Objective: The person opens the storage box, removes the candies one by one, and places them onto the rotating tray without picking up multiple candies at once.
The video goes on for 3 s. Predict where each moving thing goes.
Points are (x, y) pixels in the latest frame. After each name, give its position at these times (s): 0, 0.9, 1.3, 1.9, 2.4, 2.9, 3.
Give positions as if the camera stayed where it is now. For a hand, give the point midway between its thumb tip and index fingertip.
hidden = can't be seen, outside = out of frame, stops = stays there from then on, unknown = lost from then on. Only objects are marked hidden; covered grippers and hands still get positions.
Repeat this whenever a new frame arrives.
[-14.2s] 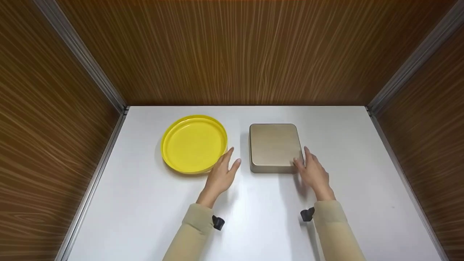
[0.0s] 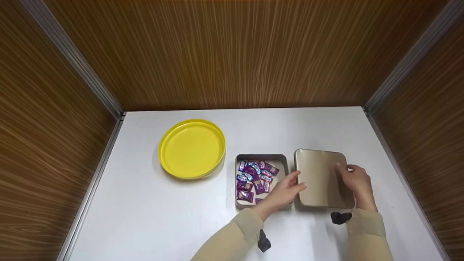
left hand: (307, 175) (318, 179) (317, 179) (313, 176) (317, 177) (313, 171) (308, 168)
right hand: (347, 163) (346, 169) (345, 171) (343, 172) (343, 167) (333, 158) (330, 158)

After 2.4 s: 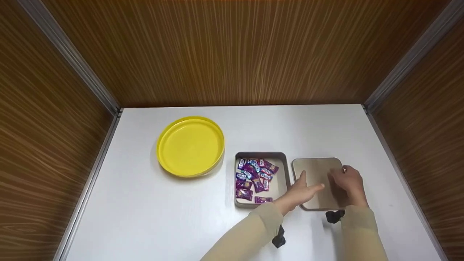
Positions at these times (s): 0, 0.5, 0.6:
left hand: (317, 176) (313, 169) (308, 167)
right hand: (343, 166) (333, 157) (330, 156)

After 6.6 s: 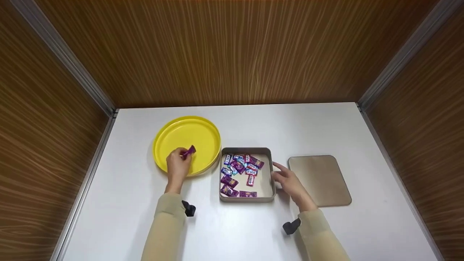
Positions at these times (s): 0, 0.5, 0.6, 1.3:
left hand: (193, 151) (188, 152) (188, 151) (217, 150)

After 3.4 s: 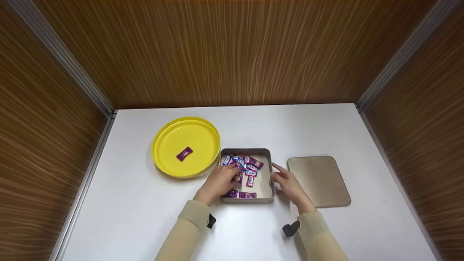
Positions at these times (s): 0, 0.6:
purple wrapped candy: (236, 178) (215, 160)
left hand: (243, 175) (221, 160)

